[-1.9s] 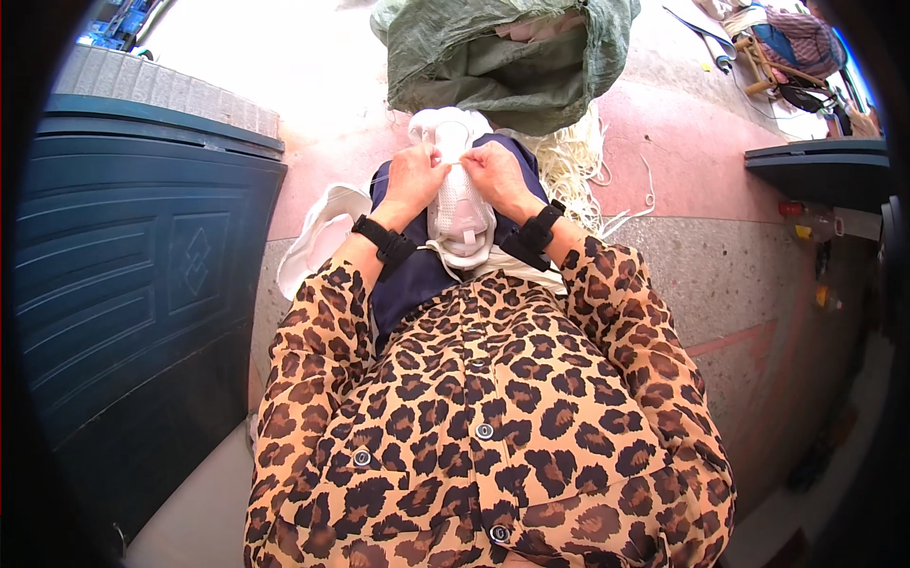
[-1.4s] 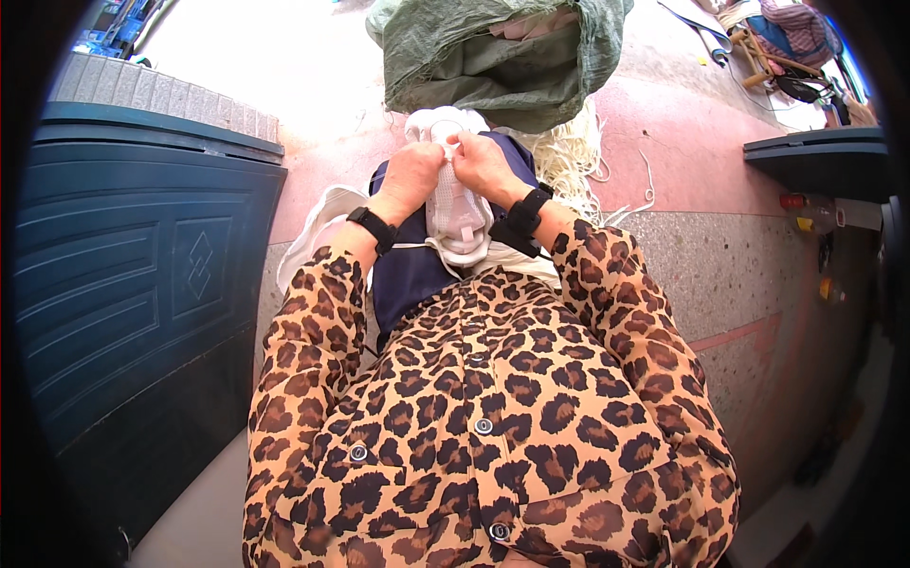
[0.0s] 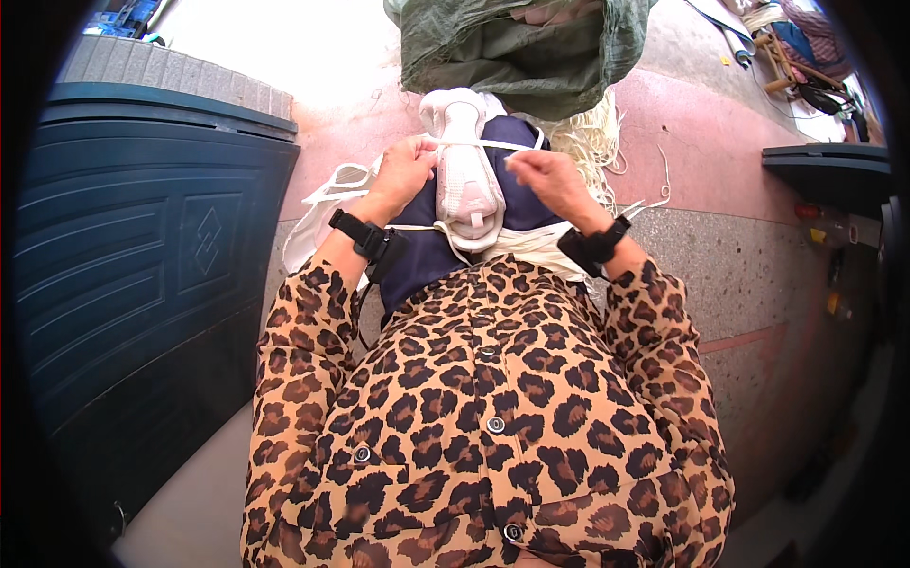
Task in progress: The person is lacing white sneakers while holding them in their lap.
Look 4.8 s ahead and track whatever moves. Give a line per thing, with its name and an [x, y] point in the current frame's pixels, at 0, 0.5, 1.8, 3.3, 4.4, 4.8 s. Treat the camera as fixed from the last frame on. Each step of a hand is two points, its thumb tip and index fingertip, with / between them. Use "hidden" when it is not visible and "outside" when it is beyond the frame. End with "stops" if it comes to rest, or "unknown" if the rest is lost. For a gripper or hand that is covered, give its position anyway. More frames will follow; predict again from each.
flat white shoelace: [461, 142] [461, 143] [462, 144] [471, 134] [439, 144] [468, 147]
left hand: [437, 156]/[439, 152] [432, 152]/[429, 151] [441, 159]/[430, 156] [423, 183]/[419, 198] [415, 154]/[422, 143] [493, 183]/[494, 176]
right hand: [519, 163]/[517, 166] [494, 150]/[495, 152] [490, 155]/[493, 156] [451, 220]/[452, 218] [487, 186]/[498, 187] [513, 156]/[511, 170]

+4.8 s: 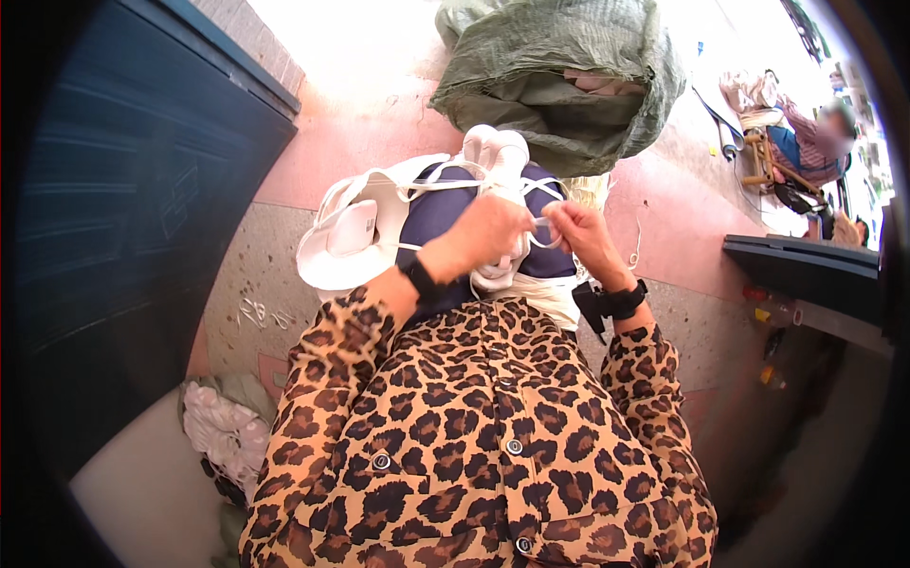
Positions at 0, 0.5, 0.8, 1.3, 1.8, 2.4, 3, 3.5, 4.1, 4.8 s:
white sneaker: [499, 192] [499, 192] [499, 192] [497, 211] [494, 211] [491, 211] [491, 212] [482, 221] [484, 210] [489, 211]
flat white shoelace: [512, 190] [516, 191] [523, 193] [571, 181] [603, 186] [601, 179] [591, 189] [541, 219] [511, 202] [517, 209]
left hand: [528, 230]/[529, 223] [522, 200]/[521, 211] [511, 196]/[513, 202] [489, 169]/[488, 168] [522, 167]/[525, 155] [526, 168]/[525, 158] [516, 168]/[501, 168] [504, 195]/[502, 190] [506, 177]/[496, 174] [490, 179]/[508, 166]
right hand: [552, 210]/[545, 222] [529, 200]/[518, 188] [534, 203]/[526, 192] [755, 160]/[725, 134] [848, 186]/[830, 161] [851, 179]/[833, 152] [840, 186]/[824, 160] unknown

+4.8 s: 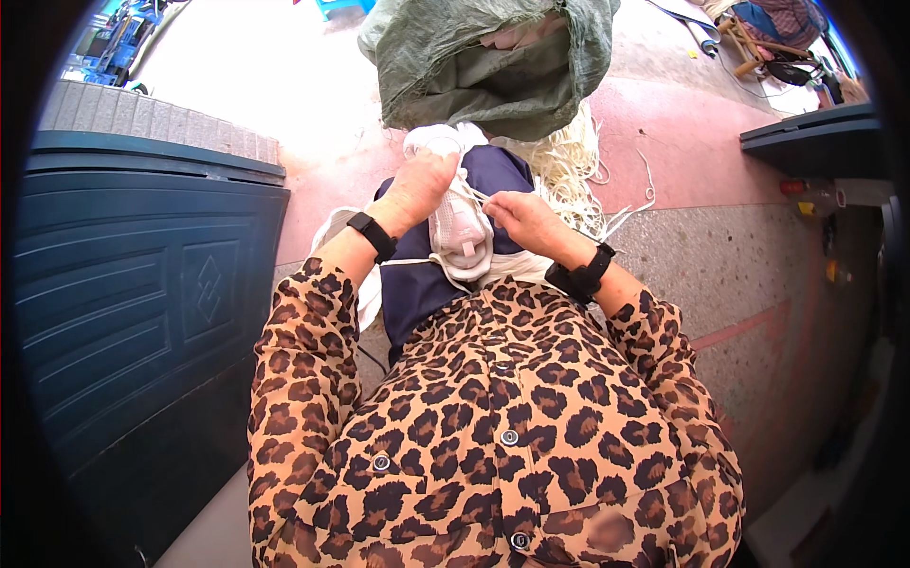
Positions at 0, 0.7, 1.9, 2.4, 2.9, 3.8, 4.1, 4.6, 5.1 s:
white sneaker: [456, 203] [459, 208] [458, 202] [453, 208] [464, 186] [466, 214] stops
flat white shoelace: [472, 193] [487, 201] [503, 169] [496, 152] [515, 120] [455, 203] [463, 201] [462, 196] [463, 194]
left hand: [439, 175]/[451, 156] [467, 170]/[461, 167] [453, 162]/[445, 156] [450, 168]/[448, 168] [440, 158]/[443, 160] [141, 228]/[148, 227] [383, 204]/[392, 200] [436, 212]/[434, 213] [441, 201]/[438, 202]
right hand: [493, 210]/[492, 212] [481, 227]/[484, 229] unknown

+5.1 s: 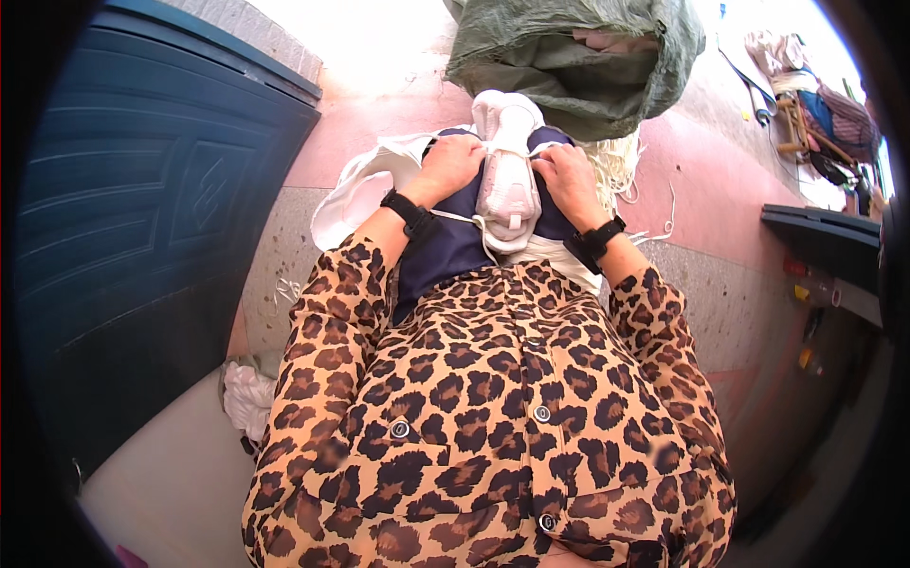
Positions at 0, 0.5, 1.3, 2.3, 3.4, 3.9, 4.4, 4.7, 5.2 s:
white sneaker: [508, 172] [511, 171] [515, 171] [503, 174] [503, 175] [514, 172] [468, 188] [468, 188] [509, 172]
flat white shoelace: [508, 151] [516, 154] [519, 156] [567, 163] [518, 160] [541, 151] [485, 167] [524, 161] [508, 158]
left hand: [483, 150]/[477, 151] [497, 159]/[490, 159] [506, 163]/[502, 152] [537, 145]/[534, 138] [504, 139]/[502, 130] [499, 124]/[503, 121] [364, 45]/[378, 56] [257, 73]/[251, 82] [483, 165]/[483, 173]

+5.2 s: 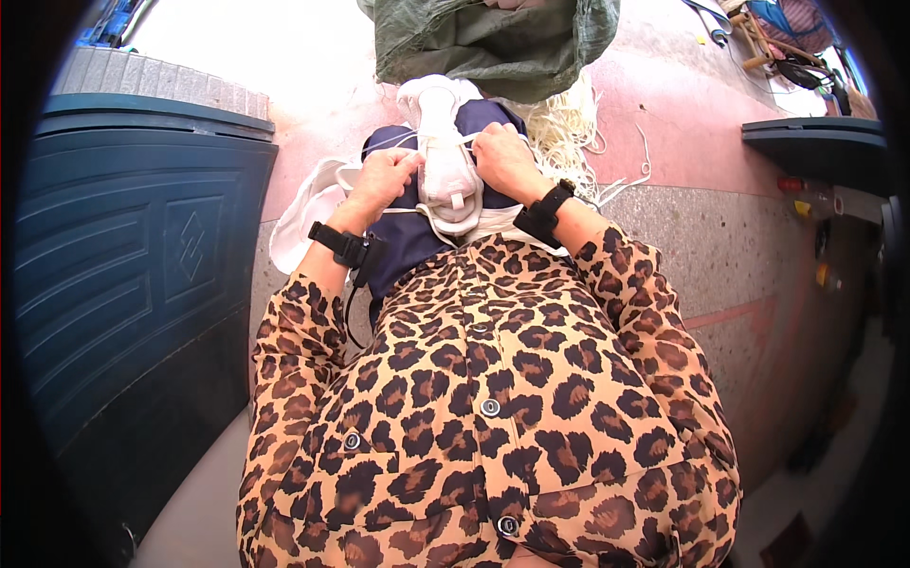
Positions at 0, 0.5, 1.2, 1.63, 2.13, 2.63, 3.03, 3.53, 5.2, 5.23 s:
flat white shoelace: [445, 142] [444, 139] [444, 141] [451, 141] [477, 114] [492, 136] [444, 145] [428, 146] [462, 148] [464, 147]
left hand: [420, 156]/[424, 164] [413, 156]/[412, 160] [433, 169]/[416, 165] [432, 134]/[427, 130] [478, 117]/[476, 99] [451, 119]/[457, 110] [426, 139]/[427, 129] [421, 132]/[418, 129] [441, 147]/[444, 146] [440, 146]/[444, 146]
right hand: [481, 148]/[481, 152] [477, 150]/[479, 150] [468, 163]/[485, 156] [478, 153]/[480, 151] [471, 154]/[464, 149] unknown

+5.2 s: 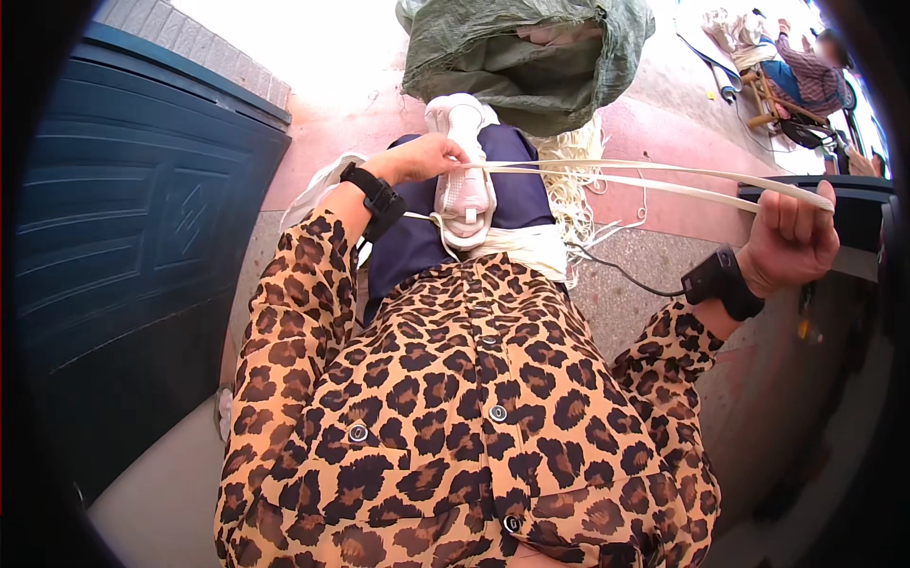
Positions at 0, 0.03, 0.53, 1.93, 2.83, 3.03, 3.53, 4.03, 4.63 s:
flat white shoelace: [491, 166] [492, 166] [497, 167] [468, 164] [469, 166] [481, 168] [478, 163] [470, 166] [462, 165]
left hand: [462, 164]/[464, 165] [461, 164]/[463, 164] [467, 173]/[466, 174] [449, 175]/[440, 176] [469, 179]/[460, 179] [464, 183]/[460, 156] [473, 177]/[472, 163] [463, 187]/[454, 188] [470, 200]/[462, 202]
right hand: [826, 218]/[820, 227] [826, 220]/[820, 228] [813, 204]/[803, 185] [509, 172]/[509, 171] [482, 171]/[483, 160] [511, 163]/[511, 157] [504, 160]/[498, 155] [487, 176]/[480, 178] [472, 179]/[470, 174]

